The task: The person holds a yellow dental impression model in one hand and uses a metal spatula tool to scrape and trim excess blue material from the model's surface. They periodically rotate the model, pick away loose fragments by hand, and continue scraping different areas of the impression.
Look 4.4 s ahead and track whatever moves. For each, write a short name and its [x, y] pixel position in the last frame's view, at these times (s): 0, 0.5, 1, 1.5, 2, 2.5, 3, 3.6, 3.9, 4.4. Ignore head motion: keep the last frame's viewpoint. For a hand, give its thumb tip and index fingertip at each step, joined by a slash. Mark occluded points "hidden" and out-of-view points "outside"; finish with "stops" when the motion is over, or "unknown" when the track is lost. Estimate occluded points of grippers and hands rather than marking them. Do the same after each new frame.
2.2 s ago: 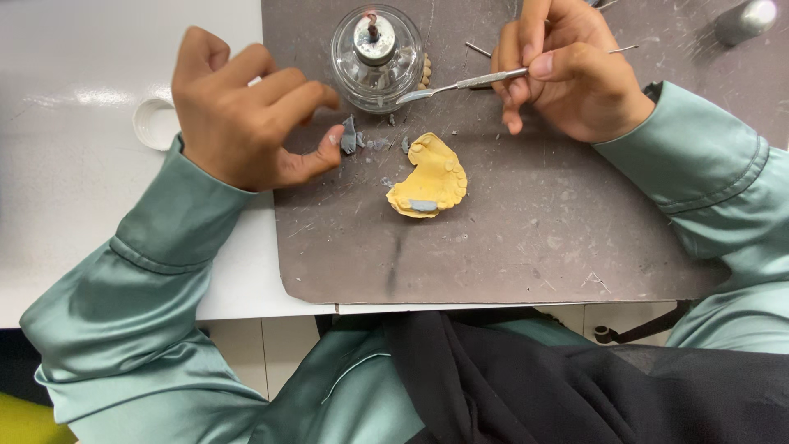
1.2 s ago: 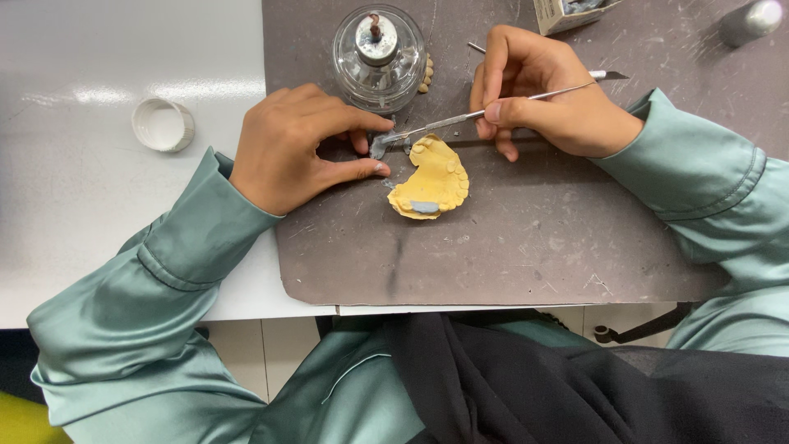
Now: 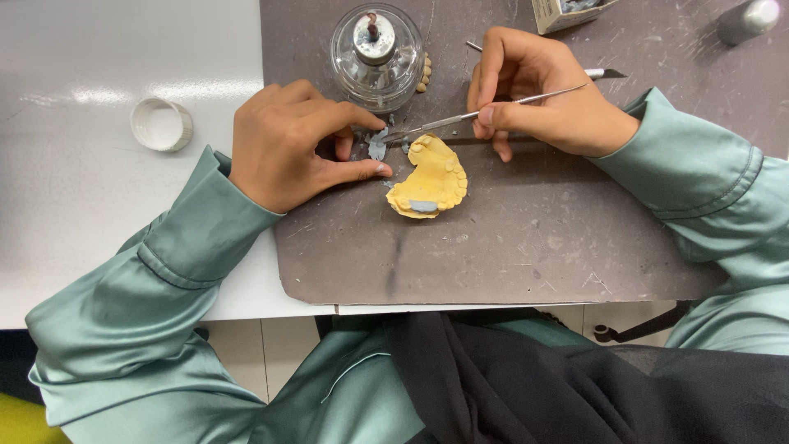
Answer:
metal wax spatula: [483, 112] [508, 107] [518, 133] [516, 131] [518, 125] [517, 126] [518, 123] [512, 122] stops
left hand: [384, 175]/[373, 132] [384, 196]/[364, 158] [395, 213]/[402, 184] [390, 204]/[403, 176] [390, 199]/[412, 170] [389, 189]/[421, 159] [390, 186]/[425, 150] [390, 184]/[425, 149] [390, 186]/[420, 155] [391, 189]/[416, 158]
right hand: [478, 116]/[489, 101] [520, 101]/[528, 91] [519, 136]/[528, 124] [513, 132]/[525, 123] [517, 123]/[528, 117] [518, 122]/[526, 118] [517, 119]/[527, 115] [510, 119]/[519, 110] [507, 119]/[515, 108] [507, 114]/[515, 105]

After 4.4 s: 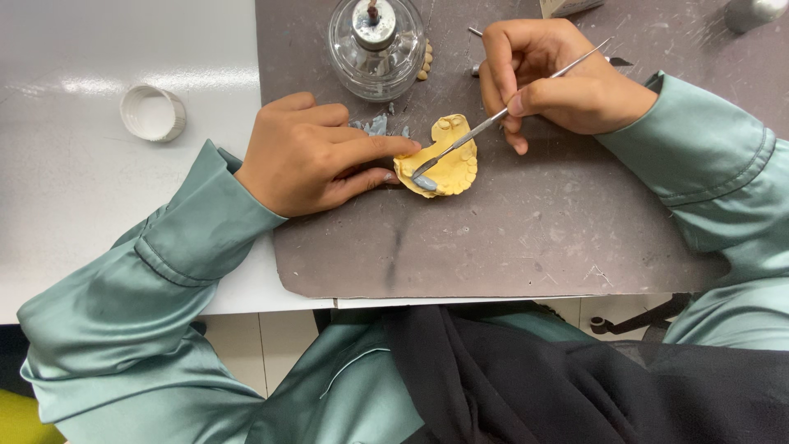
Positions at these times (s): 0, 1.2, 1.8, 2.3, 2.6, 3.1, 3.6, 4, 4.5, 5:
yellow dental model: [441, 160] [445, 156] [427, 183] [418, 177] [408, 167] [417, 170] [428, 190] stops
metal wax spatula: [510, 109] [523, 87] [482, 22] [480, 21] [481, 21] [499, 29] [561, 106] stops
left hand: [390, 181]/[415, 149] [397, 188]/[410, 159] [390, 194]/[401, 162] [388, 189]/[401, 164] [383, 167]/[395, 156] [387, 174]/[397, 161] [402, 206]/[400, 185] stops
right hand: [509, 104]/[517, 95] [536, 77]/[546, 74] [521, 22]/[516, 40] [522, 20]/[517, 31] [523, 19]/[513, 31] [524, 31]/[506, 29] [541, 106]/[571, 79] [535, 105]/[570, 77] [535, 105]/[569, 78] [532, 112]/[568, 82]

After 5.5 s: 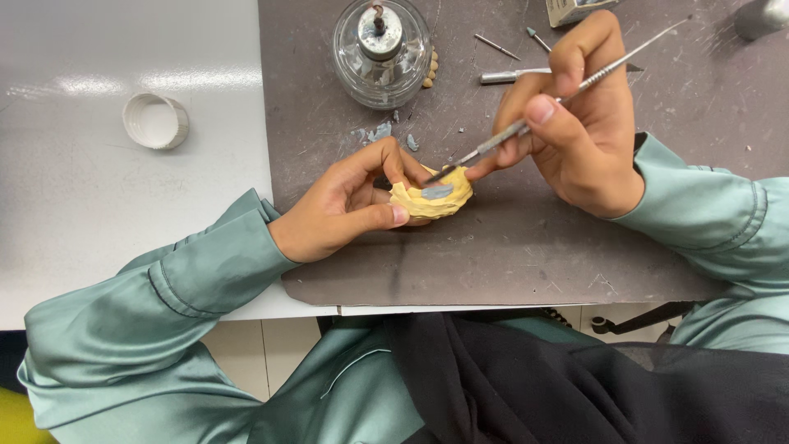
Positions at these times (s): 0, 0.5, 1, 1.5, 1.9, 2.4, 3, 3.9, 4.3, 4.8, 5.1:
yellow dental model: [432, 197] [440, 201] [431, 191] [431, 191] [430, 194] [428, 185] stops
metal wax spatula: [557, 102] [498, 41] [490, 39] [488, 38] [488, 40] [521, 105] [573, 142] [569, 140] [565, 126] [555, 110] [550, 104]
left hand: [406, 211]/[402, 190] [408, 211]/[404, 191] [410, 207]/[401, 186] [407, 206]/[400, 185] [407, 208]/[399, 188] [409, 217]/[392, 187] [409, 214]/[388, 183] stops
right hand: [538, 101]/[561, 78] [539, 40]/[519, 50] [527, 40]/[514, 54] [527, 38]/[513, 55] [526, 39]/[512, 56] [524, 104]/[514, 94] [532, 150]/[568, 120] [528, 147]/[562, 121] [542, 127]/[568, 103] [530, 121]/[553, 106] [528, 107]/[549, 96]

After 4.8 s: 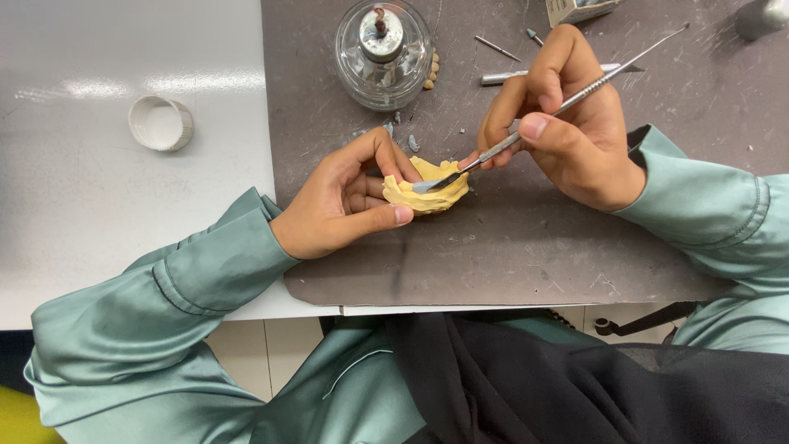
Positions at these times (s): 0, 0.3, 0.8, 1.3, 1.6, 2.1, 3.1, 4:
yellow dental model: [427, 187] [426, 188] [426, 189] [419, 189] [415, 193] [411, 193] [410, 193] [414, 187]
metal wax spatula: [556, 111] [551, 105] [545, 106] [538, 101] [535, 126] [526, 112] [523, 116] [495, 37]
left hand: [406, 212]/[389, 181] [405, 211]/[391, 180] [403, 208]/[392, 178] [390, 181]/[412, 165] [393, 172]/[432, 163] [396, 162]/[436, 157] [398, 162]/[435, 159] [402, 187]/[422, 137]
right hand: [532, 121]/[554, 106] [529, 107]/[550, 97] [525, 110]/[543, 100] [518, 110]/[523, 92] [507, 143]/[528, 120] [496, 135]/[517, 115] [492, 136]/[514, 117] [534, 32]/[490, 36]

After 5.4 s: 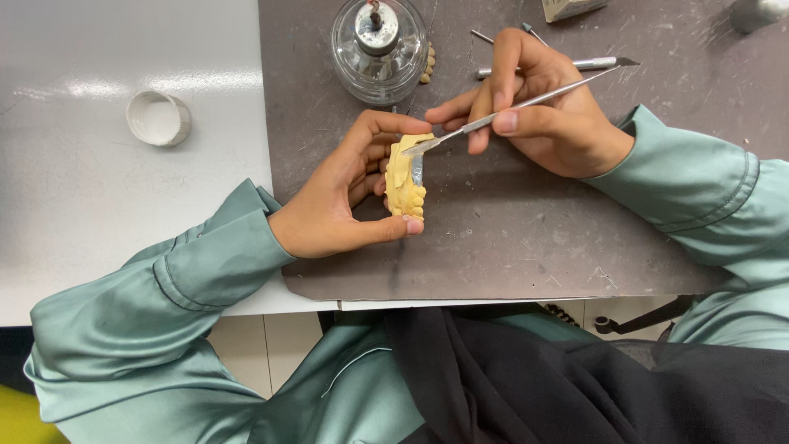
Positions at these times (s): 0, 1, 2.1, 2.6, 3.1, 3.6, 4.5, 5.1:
yellow dental model: [406, 178] [413, 177] [412, 176] [411, 175] [411, 174] [411, 174] [419, 167] [453, 166]
metal wax spatula: [512, 111] [537, 117] [537, 117] [539, 118] [540, 123] [540, 118] [541, 111] [534, 117]
left hand: [417, 232]/[421, 133] [421, 233]/[424, 127] [421, 231]/[423, 128] [419, 225]/[424, 126] [418, 225]/[423, 125] [418, 222]/[425, 124] [412, 207]/[425, 114] [428, 223]/[434, 115]
right hand: [500, 123]/[511, 102] [506, 133]/[526, 120] [508, 136]/[524, 121] [508, 138]/[524, 122] [510, 140]/[527, 127] [511, 138]/[526, 124] [511, 128]/[525, 112] [502, 122]/[524, 106]

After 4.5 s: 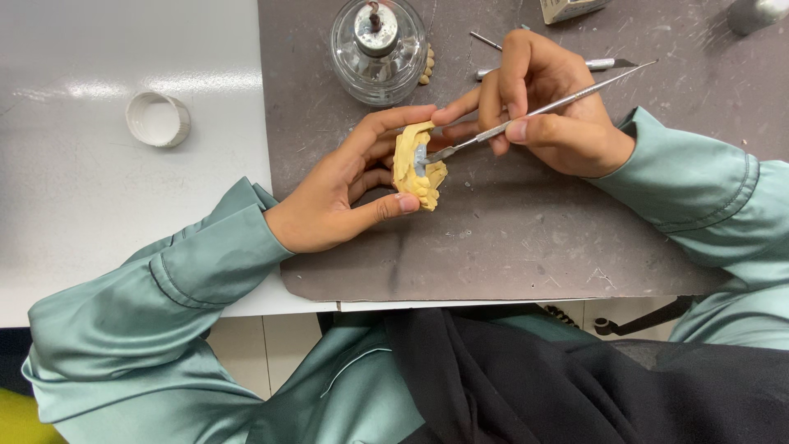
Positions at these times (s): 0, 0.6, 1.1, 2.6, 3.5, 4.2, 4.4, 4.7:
yellow dental model: [418, 168] [452, 167] [444, 170] [437, 186] [430, 173] [427, 168] stops
silver-handled craft knife: [595, 64] [595, 64] [595, 64] hidden [535, 191] [530, 211] [534, 207] [536, 201]
left hand: [412, 208]/[425, 115] [427, 224]/[433, 116] [408, 201]/[423, 129] [407, 230]/[416, 163] [410, 221]/[438, 149] [410, 217]/[426, 135] stops
right hand: [510, 129]/[524, 113] [501, 123]/[523, 107] [507, 106]/[533, 94] [648, 49]/[645, 40] [506, 202]/[533, 198] [503, 220]/[517, 216] [506, 214]/[461, 197] [504, 207]/[509, 207]

